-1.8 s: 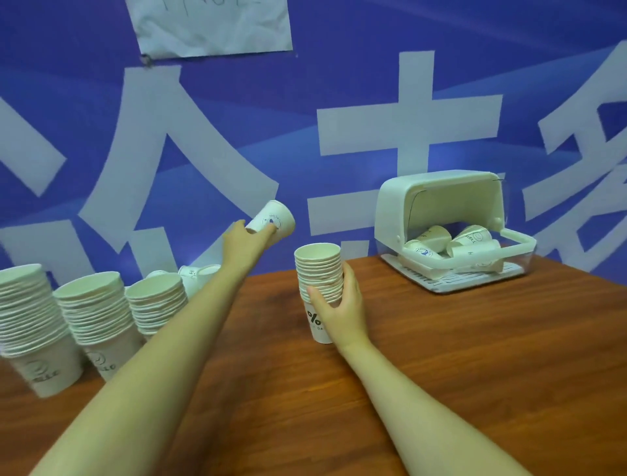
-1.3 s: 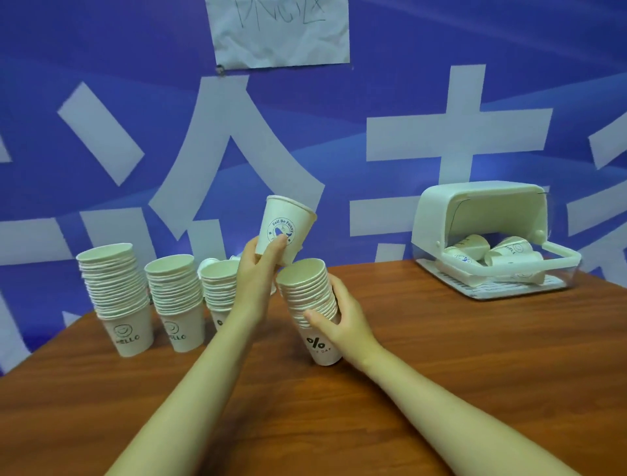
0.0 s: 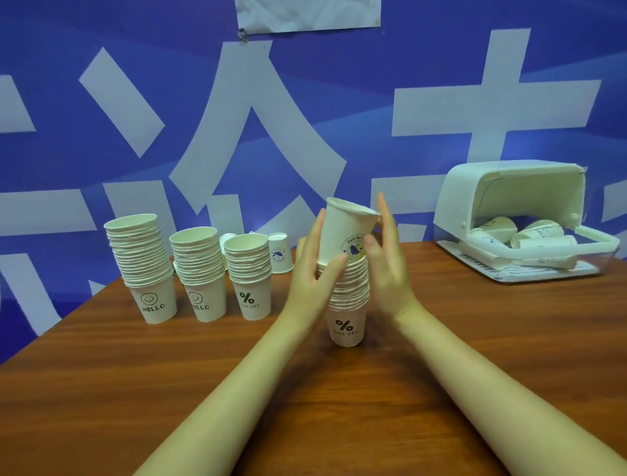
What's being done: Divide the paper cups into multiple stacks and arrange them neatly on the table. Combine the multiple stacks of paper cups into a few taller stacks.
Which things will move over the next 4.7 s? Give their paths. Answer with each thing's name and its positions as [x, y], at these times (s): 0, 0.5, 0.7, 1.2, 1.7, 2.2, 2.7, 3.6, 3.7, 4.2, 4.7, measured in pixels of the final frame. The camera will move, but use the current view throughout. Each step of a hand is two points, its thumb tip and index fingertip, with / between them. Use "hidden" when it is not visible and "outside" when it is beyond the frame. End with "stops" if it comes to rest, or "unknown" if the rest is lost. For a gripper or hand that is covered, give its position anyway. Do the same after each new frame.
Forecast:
tall stack of % paper cups: [345, 302] [343, 289] [340, 291] [262, 304] [257, 306] [269, 317] [272, 321] [273, 310] [282, 311] [334, 276] [410, 322]
tall stack of HELLO paper cups: [144, 269] [144, 269] [144, 269] [144, 269] [144, 269] [144, 269] [144, 269] [144, 269] [145, 270] [160, 313] [317, 282]
paper cup with blue round logo: [347, 231] [340, 240] [336, 241] [259, 255] [254, 258] [265, 264] hidden hidden hidden hidden hidden
paper cup with blue round logo: [279, 253] [279, 253] [279, 253] [284, 240] [286, 233] [276, 216] [255, 248] [256, 254] [265, 254] [331, 223] [419, 262]
left hand: [348, 249]/[325, 213] [326, 245]/[316, 219] [342, 262]/[319, 229] [267, 278]/[250, 240] [263, 278]/[248, 241] [267, 283]/[253, 244] [263, 274]/[246, 240] [154, 273]/[102, 243] [159, 270]/[121, 241] [172, 325]/[153, 281] [337, 290]/[312, 253]
right hand: [362, 232]/[376, 195] [351, 247]/[345, 219] [352, 246]/[347, 216] [289, 236]/[297, 214] [281, 239]/[291, 219] [290, 217]/[296, 212] [272, 250]/[308, 199] [257, 307]/[279, 260] [266, 307]/[288, 260] [318, 270]/[344, 237] [392, 311]/[422, 270]

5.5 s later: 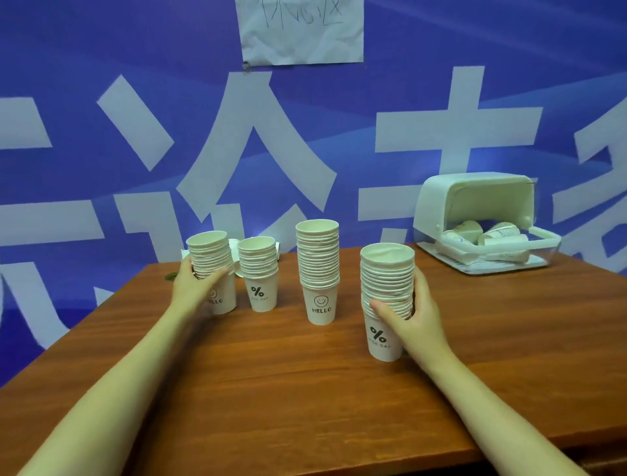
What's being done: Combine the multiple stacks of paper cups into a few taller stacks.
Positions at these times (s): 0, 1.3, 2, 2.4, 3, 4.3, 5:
tall stack of % paper cups: [387, 302] [421, 330] [236, 300] [247, 296] [244, 302] [226, 320] [125, 289]
medium stack of HELLO paper cups: [214, 273] [370, 280] stops
paper cup with blue round logo: [387, 254] [412, 269] [236, 256] [246, 255] [243, 256] hidden hidden
paper cup with small black drawing: hidden [204, 267] [204, 267] [212, 260] [181, 232] [209, 255] [103, 246]
left hand: [230, 268]/[207, 250] [369, 304]/[338, 265] [204, 276]/[193, 255] [212, 271]/[208, 250] [180, 226]/[167, 211] [209, 273]/[200, 235] [129, 268]/[83, 236]
right hand: [369, 303]/[393, 257] [403, 329]/[435, 262] [221, 301]/[248, 253] [233, 302]/[257, 255] [228, 300]/[253, 253] [243, 295]/[238, 270] [196, 256]/[204, 245]

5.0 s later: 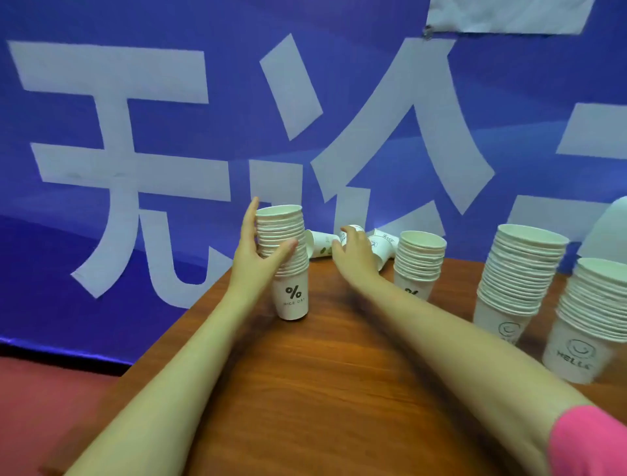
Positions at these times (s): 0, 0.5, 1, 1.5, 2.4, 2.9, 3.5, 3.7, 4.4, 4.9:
tall stack of % paper cups: [286, 262] [293, 263] [288, 266] [288, 270] [262, 257] [264, 258] [251, 255] [255, 255] [264, 255] [265, 256]
paper cup with small black drawing: [279, 211] [296, 214] [286, 213] hidden hidden hidden hidden hidden hidden hidden
paper cup with blue round logo: [379, 251] [376, 246] [359, 245] [285, 197] [262, 208] [265, 208] hidden hidden hidden hidden
paper cup with Dear cartoon print: [351, 234] [351, 234] [351, 234] [348, 235] [342, 237] [310, 165] [234, 201] [244, 199] [271, 204] [271, 205]
paper cup with thin line drawing: [388, 240] [388, 240] [388, 240] [388, 240] [388, 240] [388, 240] [388, 240] [388, 240] [374, 241] [356, 244]
left hand: [295, 240]/[257, 197] [309, 246]/[275, 199] [295, 242]/[264, 198] [291, 236]/[277, 209] [267, 224]/[246, 197] [268, 223]/[247, 194] [235, 219]/[212, 196] [245, 219]/[219, 192] [270, 223]/[246, 192] [269, 224]/[244, 192]
right hand: [339, 239]/[343, 229] [368, 245]/[393, 245] [349, 240]/[385, 227] [284, 207]/[299, 177] [331, 233]/[353, 236] [314, 157]/[344, 137] [289, 227]/[288, 213] [336, 235]/[351, 219] [369, 236]/[378, 237] [349, 254]/[363, 239]

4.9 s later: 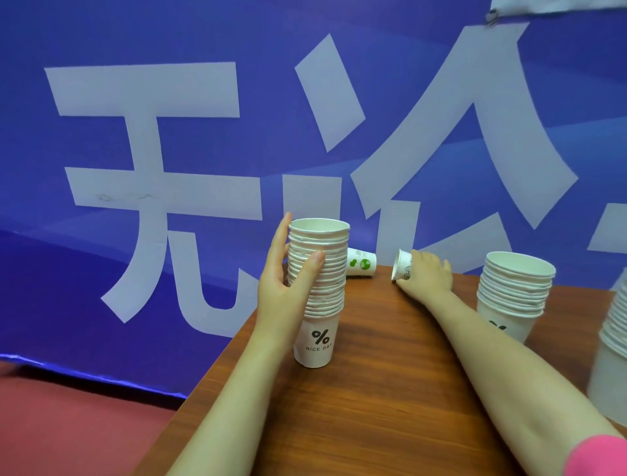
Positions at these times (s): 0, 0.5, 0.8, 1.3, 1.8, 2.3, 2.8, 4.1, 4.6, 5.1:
tall stack of % paper cups: [316, 292] [316, 292] [318, 293] [315, 291] [315, 289] [387, 332] outside outside stops
short stack of % paper cups: [513, 296] [513, 296] [513, 296] [513, 296] [513, 296] [513, 296] [513, 296] [571, 382] [621, 421] outside
paper cup with thin line drawing: [409, 267] [376, 205] [334, 183] [319, 223] [312, 222] hidden hidden hidden hidden hidden
paper cup with green leaf print: [361, 262] [361, 262] [361, 262] [361, 262] [350, 251] [439, 182] outside hidden hidden hidden
left hand: [321, 252]/[289, 212] [321, 253]/[288, 213] [322, 254]/[291, 213] [318, 254]/[287, 212] [310, 251]/[282, 215] [400, 280]/[353, 234] outside outside/[553, 307] unknown
right hand: [398, 277]/[412, 259] [379, 191]/[397, 181] [336, 177]/[350, 149] [360, 234]/[364, 212] [333, 258]/[346, 254] [398, 173]/[415, 144] outside outside outside outside

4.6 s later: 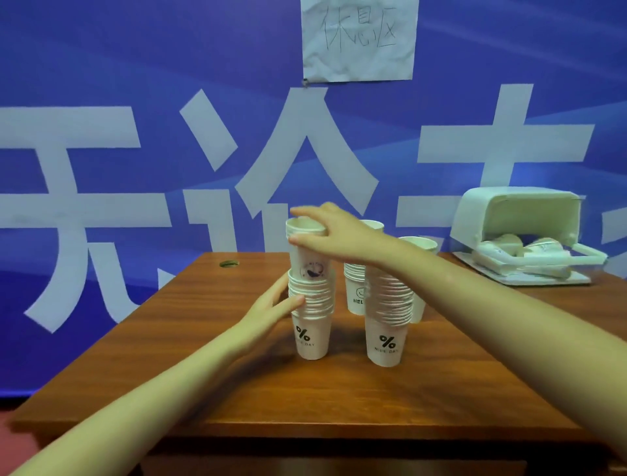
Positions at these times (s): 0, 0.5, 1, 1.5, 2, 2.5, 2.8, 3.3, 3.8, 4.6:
tall stack of % paper cups: [388, 310] [388, 310] [388, 310] [388, 310] [388, 310] [393, 305] [390, 299] [391, 292] [409, 277] hidden
short stack of % paper cups: [311, 298] [315, 308] [314, 287] [323, 280] stops
small bunch of nested cups with blue logo: [310, 248] [317, 267] [311, 250] [324, 244] stops
small bunch of nested cups with blue logo: hidden hidden [366, 229] [362, 225] [371, 214] [421, 225] [411, 234] [418, 232] stops
nested white paper cups with dark lettering: hidden hidden hidden hidden hidden hidden hidden hidden [561, 254] [545, 258]
right hand: [288, 236]/[289, 212] [319, 238]/[317, 246] [429, 237]/[417, 233] [355, 234]/[359, 207] [369, 199]/[371, 192] [413, 221]/[412, 207] [405, 240]/[400, 226] [412, 244]/[423, 211] [528, 271]/[519, 264] [554, 258]/[549, 259]

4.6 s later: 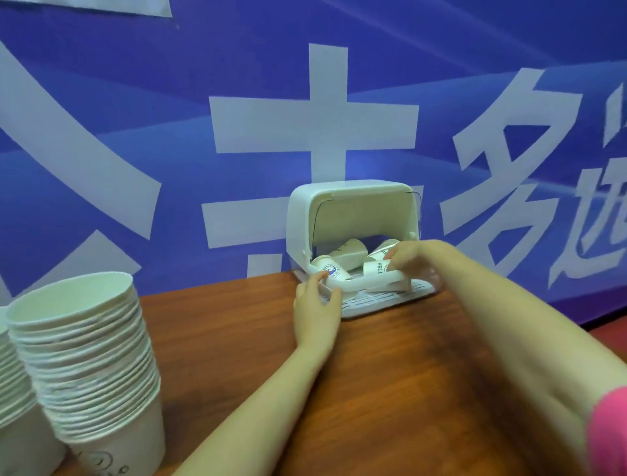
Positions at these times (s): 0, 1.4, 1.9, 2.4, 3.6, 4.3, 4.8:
tall stack of % paper cups: hidden hidden hidden outside [159, 321] [160, 315] [163, 313]
medium stack of HELLO paper cups: [96, 378] [96, 378] [94, 400] [206, 358] [239, 342] stops
nested white paper cups with dark lettering: [386, 271] [97, 298] [72, 296] [191, 268] [231, 260] stops
nested paper cups with blue round logo: [330, 269] hidden hidden hidden [330, 270] [340, 242] [233, 201]
left hand: [337, 287]/[331, 270] outside outside [84, 413]/[32, 344] [196, 307]/[170, 274] [195, 312]/[175, 277] [176, 298]/[170, 273]
right hand: [394, 271]/[392, 270] [34, 281]/[55, 237] [61, 345]/[75, 282] [169, 308]/[202, 243] [328, 261]/[338, 259] [333, 246]/[349, 225] [228, 204]/[245, 175]

